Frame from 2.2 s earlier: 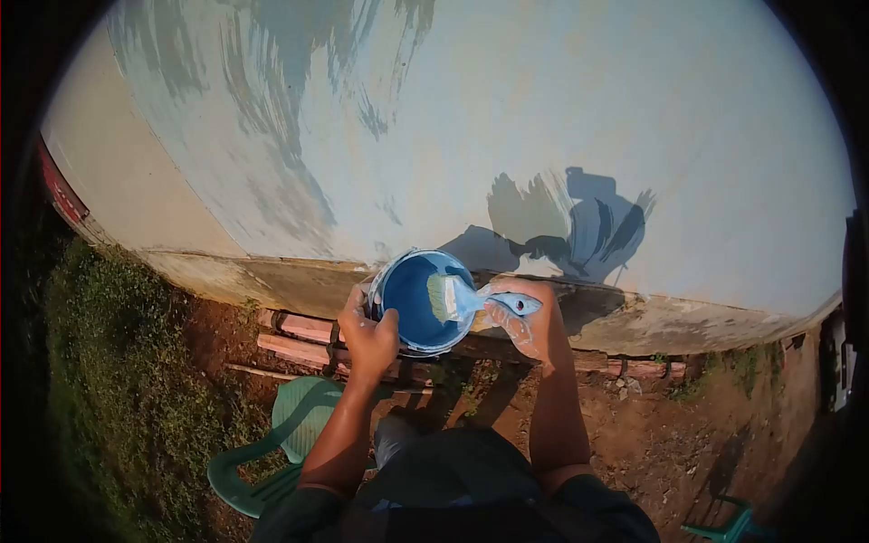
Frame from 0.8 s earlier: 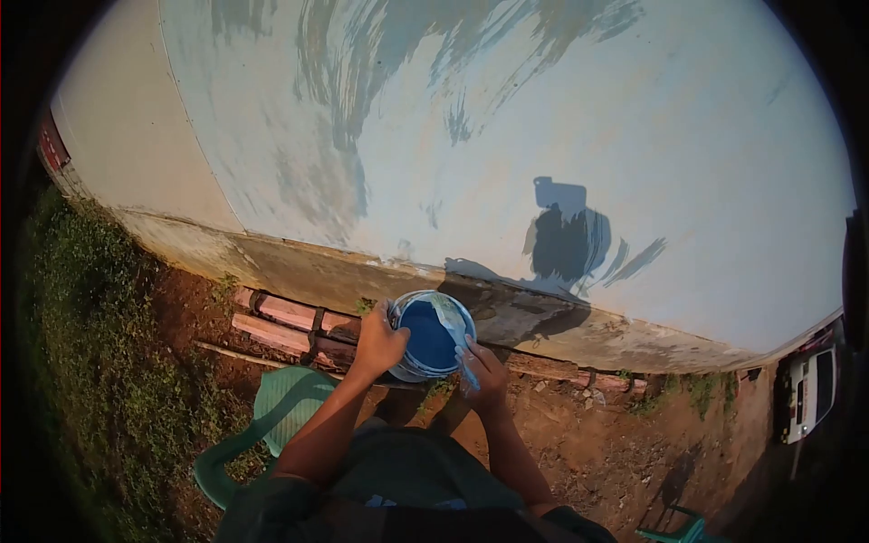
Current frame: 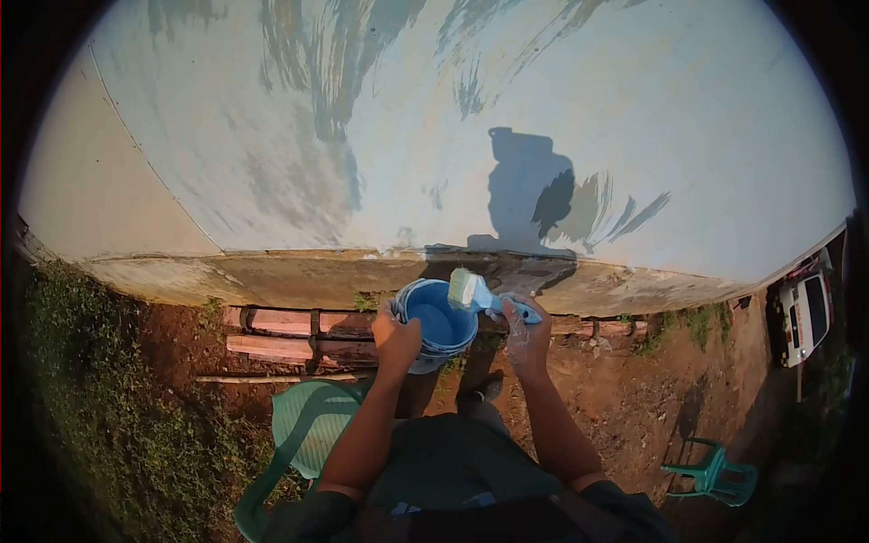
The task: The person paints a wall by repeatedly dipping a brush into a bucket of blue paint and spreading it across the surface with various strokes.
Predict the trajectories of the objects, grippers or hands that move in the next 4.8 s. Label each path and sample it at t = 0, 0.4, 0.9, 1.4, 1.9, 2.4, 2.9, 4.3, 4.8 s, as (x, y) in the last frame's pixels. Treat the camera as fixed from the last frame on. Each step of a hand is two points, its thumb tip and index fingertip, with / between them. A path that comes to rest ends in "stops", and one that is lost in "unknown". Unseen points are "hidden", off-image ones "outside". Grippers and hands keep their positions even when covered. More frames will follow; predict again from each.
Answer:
blue paint bucket: (434, 322) (419, 311) (432, 309) (421, 329) (401, 331) (377, 341) (354, 347) (324, 368) (324, 371)
paintbrush with blue handle: (487, 299) (454, 309) (507, 283) (471, 274) (467, 267) (482, 269) (473, 271) (342, 269) (332, 266)
left hand: (411, 319)/(402, 314) (396, 316)/(386, 313) (413, 319)/(406, 314) (401, 337)/(392, 332) (382, 345)/(370, 345) (359, 356)/(329, 345) (333, 362)/(324, 361) (309, 383)/(285, 385) (310, 386)/(283, 390)
right hand: (504, 305)/(503, 298) (481, 309)/(474, 305) (509, 293)/(503, 300) (482, 284)/(476, 291) (465, 276)/(461, 283) (478, 279)/(474, 286) (468, 279)/(464, 289) (341, 281)/(342, 286) (332, 280)/(335, 283)

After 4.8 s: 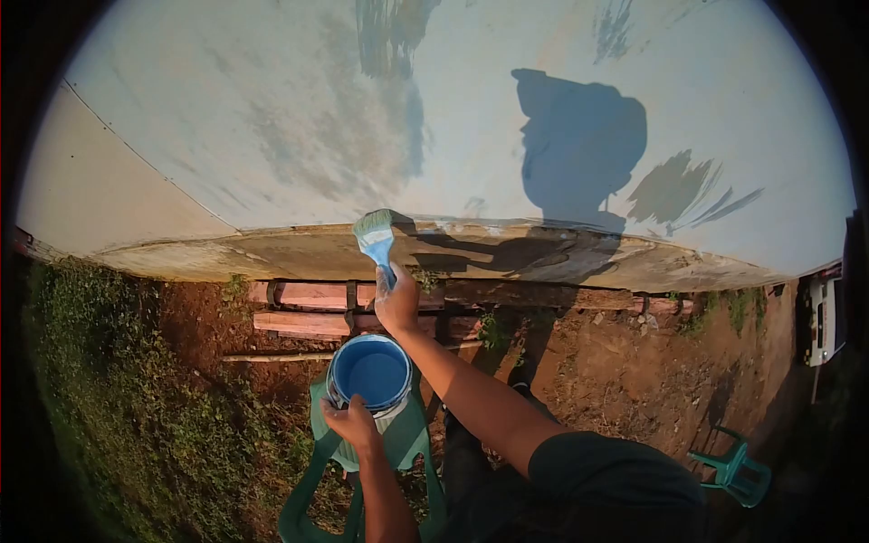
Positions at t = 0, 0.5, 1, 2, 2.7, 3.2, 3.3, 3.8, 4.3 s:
blue paint bucket: (371, 375) (406, 355) (464, 358) (545, 340) (639, 343) (676, 336) (678, 334) (664, 336) (660, 334)
paintbrush with blue handle: (379, 248) (622, 263) (558, 244) (654, 258) (700, 319) (674, 317) (674, 316) (681, 305) (658, 323)
left hand: (355, 396)/(322, 397) (388, 378)/(359, 366) (442, 381)/(426, 376) (534, 364)/(500, 340) (616, 357)/(619, 353) (661, 340)/(659, 337) (662, 338)/(659, 334) (648, 339)/(645, 333) (642, 336)/(642, 322)
right hand: (380, 268)/(384, 269) (605, 272)/(604, 274) (561, 264)/(566, 252) (645, 268)/(640, 270) (710, 335)/(700, 323) (681, 325)/(686, 318) (682, 322)/(686, 316) (692, 322)/(679, 330) (671, 330)/(667, 321)

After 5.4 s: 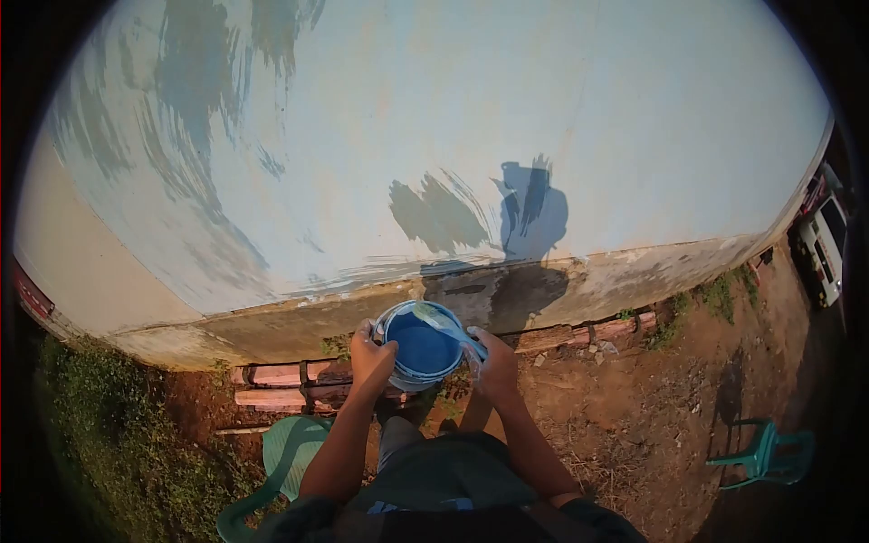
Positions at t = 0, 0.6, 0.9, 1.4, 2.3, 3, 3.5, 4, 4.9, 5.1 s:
blue paint bucket: (420, 343) (401, 348) (386, 356) (363, 377) (337, 395) (335, 399) (333, 394) (339, 380) stops
paintbrush with blue handle: (452, 329) (441, 341) (418, 354) (428, 273) (392, 277) (389, 286) (461, 270) (470, 279) (483, 257) (494, 257)
left hand: (391, 344)/(382, 336) (375, 349)/(367, 341) (362, 359)/(351, 354) (342, 387)/(329, 382) (315, 407)/(304, 402) (309, 411)/(299, 401) (310, 406)/(300, 399) (316, 391)/(304, 388) (318, 386)/(306, 382) (321, 386)/(311, 379)
right hand: (466, 344)/(475, 329) (463, 351)/(464, 347) (436, 365)/(438, 362) (421, 285)/(416, 296) (393, 292)/(387, 301) (392, 299)/(391, 307) (456, 284)/(454, 291) (466, 289)/(463, 298) (484, 267)/(482, 280) (492, 267)/(490, 275)

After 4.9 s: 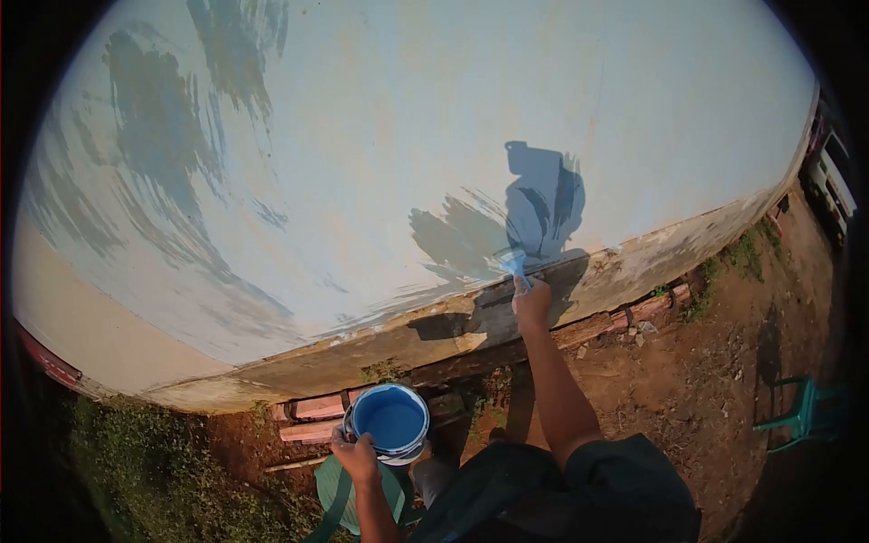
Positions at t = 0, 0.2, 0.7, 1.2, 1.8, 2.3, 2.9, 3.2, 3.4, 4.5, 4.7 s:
blue paint bucket: (388, 422) (390, 421) (391, 419) (385, 427) (375, 427) (359, 428) (324, 406) (323, 408) (314, 405) (308, 421) (304, 421)
paintbrush with blue handle: (517, 269) (531, 270) (444, 304) (505, 298) (360, 295) (424, 303) (399, 283) (389, 290) (313, 254) (290, 270) (343, 309)
left hand: (368, 436)/(355, 434) (371, 435)/(359, 431) (369, 432)/(357, 426) (365, 443)/(351, 441) (354, 444)/(342, 438) (342, 440)/(329, 435) (305, 413)/(297, 405) (303, 413)/(294, 407) (298, 410)/(290, 403) (292, 432)/(283, 423) (286, 429)/(277, 421)
right hand: (520, 280)/(520, 293) (531, 282)/(529, 290) (445, 324)/(452, 322) (511, 323)/(519, 312) (376, 317)/(379, 314) (420, 310)/(423, 325) (399, 300)/(407, 310) (391, 297)/(387, 311) (314, 274)/(326, 292) (291, 290)/(312, 313) (343, 323)/(356, 339)

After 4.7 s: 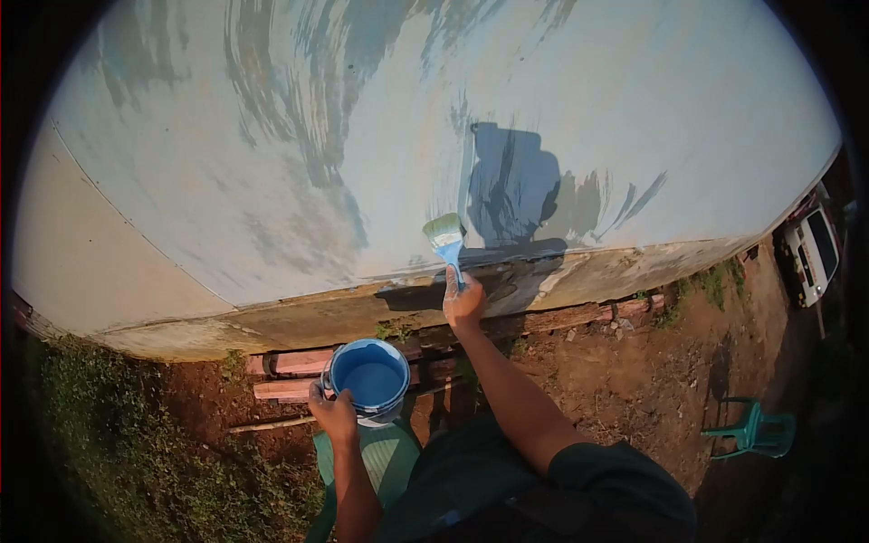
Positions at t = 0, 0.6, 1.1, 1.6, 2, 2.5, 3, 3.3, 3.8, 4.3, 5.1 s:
blue paint bucket: (368, 380) (361, 371) (360, 360) (370, 364) (381, 370) (395, 367) (402, 358) (435, 342) (488, 334) (538, 325) (592, 303)
paintbrush with blue handle: (448, 250) (369, 182) (445, 278) (468, 156) (470, 277) (457, 215) (559, 175) (543, 199) (609, 179) (590, 255) (656, 272)
left hand: (348, 392)/(323, 381) (335, 383)/(325, 373) (338, 377)/(326, 366) (348, 378)/(335, 363) (357, 380)/(347, 372) (371, 379)/(360, 374) (378, 370)/(368, 360) (410, 352)/(398, 348) (463, 343)/(455, 338) (516, 331)/(508, 326) (566, 306)/(565, 297)
right hand: (450, 265)/(452, 285) (383, 216)/(392, 239) (443, 287)/(440, 310) (467, 187)/(471, 214) (470, 276)/(465, 300) (456, 239)/(464, 255) (556, 197)/(553, 238) (544, 215)/(540, 238) (614, 197)/(599, 221) (590, 259)/(589, 279) (678, 268)/(667, 264)

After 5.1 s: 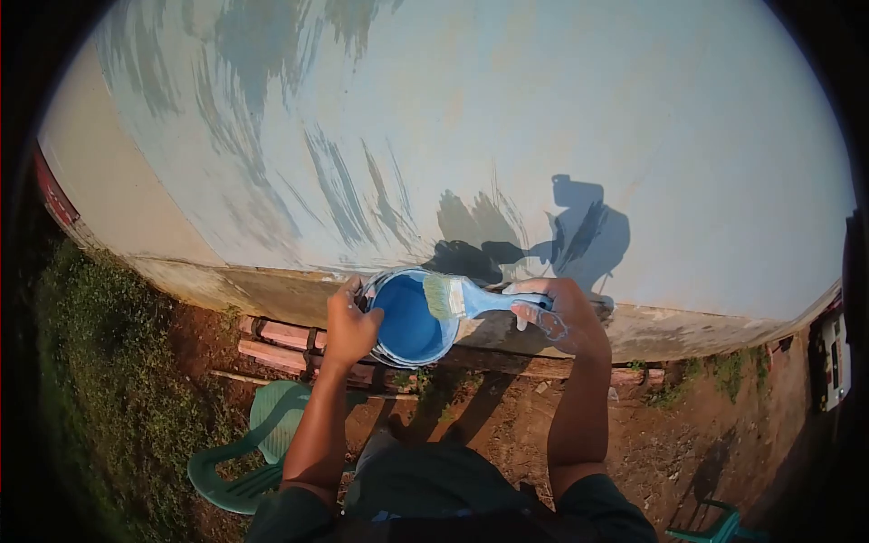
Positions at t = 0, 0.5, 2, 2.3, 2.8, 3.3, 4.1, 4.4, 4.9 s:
blue paint bucket: (410, 318) (369, 332) (390, 360) (447, 340) (474, 356) (445, 355) (415, 350) (412, 348) (407, 345)
paintbrush with blue handle: (478, 300) (409, 329) (428, 334) (469, 313) (486, 324) (447, 369) (414, 396) (421, 397) (398, 357)
left hand: (373, 309)/(370, 299) (334, 324)/(330, 316) (355, 365)/(347, 355) (380, 320)/(408, 313) (408, 315)/(455, 306) (370, 350)/(408, 324) (344, 356)/(381, 325) unknown
right hand: (512, 302)/(515, 299) (427, 332)/(431, 324) (432, 326)/(438, 314) (469, 307)/(478, 288) (487, 331)/(491, 298) (452, 384)/(452, 367) (423, 404)/(395, 388) (434, 410)/(404, 397) (408, 366)/(400, 352)

